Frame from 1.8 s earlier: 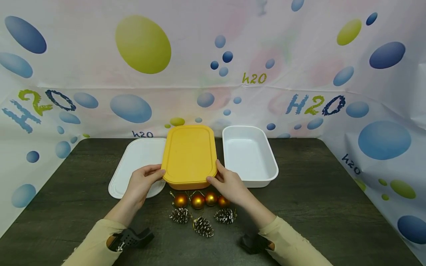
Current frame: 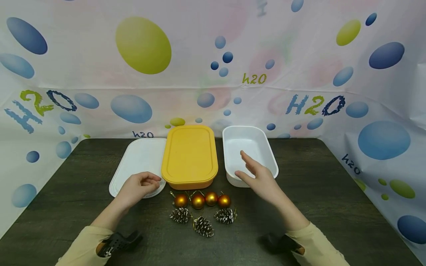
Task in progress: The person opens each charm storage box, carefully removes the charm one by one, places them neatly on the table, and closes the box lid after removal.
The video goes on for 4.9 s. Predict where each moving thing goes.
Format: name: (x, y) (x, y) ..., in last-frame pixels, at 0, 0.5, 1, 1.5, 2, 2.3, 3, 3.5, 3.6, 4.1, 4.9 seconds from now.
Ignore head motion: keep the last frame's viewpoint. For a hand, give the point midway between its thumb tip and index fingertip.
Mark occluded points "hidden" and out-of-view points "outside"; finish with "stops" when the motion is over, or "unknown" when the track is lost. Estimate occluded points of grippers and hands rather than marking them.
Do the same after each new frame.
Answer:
white plastic box lid: (138, 167) (138, 167) (139, 167) (139, 167) (138, 162) (137, 158) (135, 150) (126, 151) (125, 151) (122, 151) (125, 146)
left hand: (159, 183) (160, 191) (161, 194) (157, 194) (150, 188) (143, 180) (127, 165) (118, 159) (116, 157) (105, 158) (90, 154)
right hand: (237, 162) (261, 160) (268, 165) stops

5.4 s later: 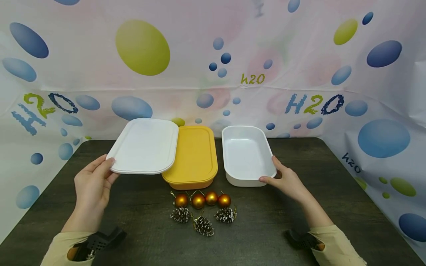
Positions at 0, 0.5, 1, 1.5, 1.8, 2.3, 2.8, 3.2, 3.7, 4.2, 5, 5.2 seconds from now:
white plastic box lid: (144, 146) (176, 148) (205, 147) (228, 151) (236, 150) (242, 149) (247, 149) stops
left hand: (111, 155) (143, 156) (177, 156) (204, 157) (211, 157) (218, 158) (228, 161) (227, 162) (223, 165) (225, 166) stops

